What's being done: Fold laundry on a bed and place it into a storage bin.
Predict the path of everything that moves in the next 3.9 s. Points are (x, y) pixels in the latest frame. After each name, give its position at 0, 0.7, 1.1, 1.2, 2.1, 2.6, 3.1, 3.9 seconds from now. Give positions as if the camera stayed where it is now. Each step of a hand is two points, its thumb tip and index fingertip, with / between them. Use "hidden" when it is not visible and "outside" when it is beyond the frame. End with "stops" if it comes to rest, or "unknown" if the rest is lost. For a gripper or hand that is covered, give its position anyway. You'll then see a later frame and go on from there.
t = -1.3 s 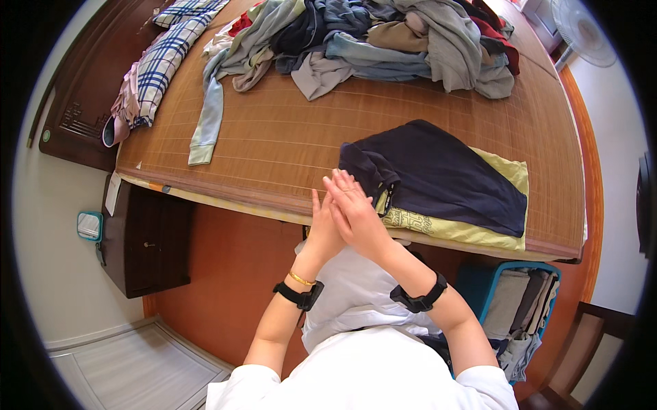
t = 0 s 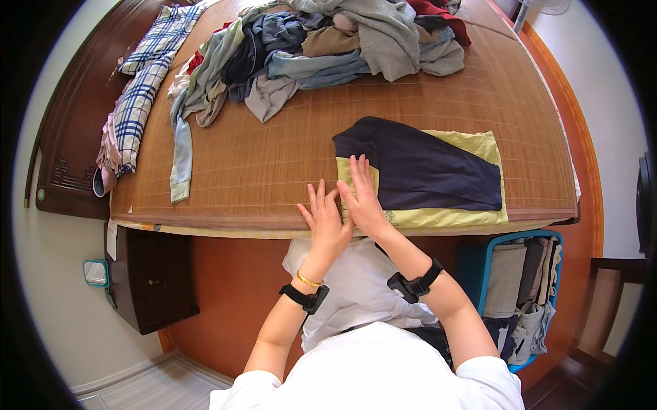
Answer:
yellow-green and navy clothing bundle: (423, 175) (439, 176) (438, 174) (438, 174) (458, 179) (448, 183) (460, 185) (475, 231)
left hand: (351, 213)/(336, 192) (406, 237)/(409, 203) (366, 204)/(367, 192) (375, 206)/(372, 196) (426, 231)/(434, 198) (431, 227)/(431, 192) (447, 252)/(466, 224) (484, 218)/(481, 200)
right hand: (339, 184)/(354, 156) (377, 185)/(390, 154) (361, 182)/(385, 143) (364, 176)/(389, 140) (413, 172)/(431, 148) (424, 172)/(430, 157) (423, 188)/(451, 159) (468, 246)/(494, 205)

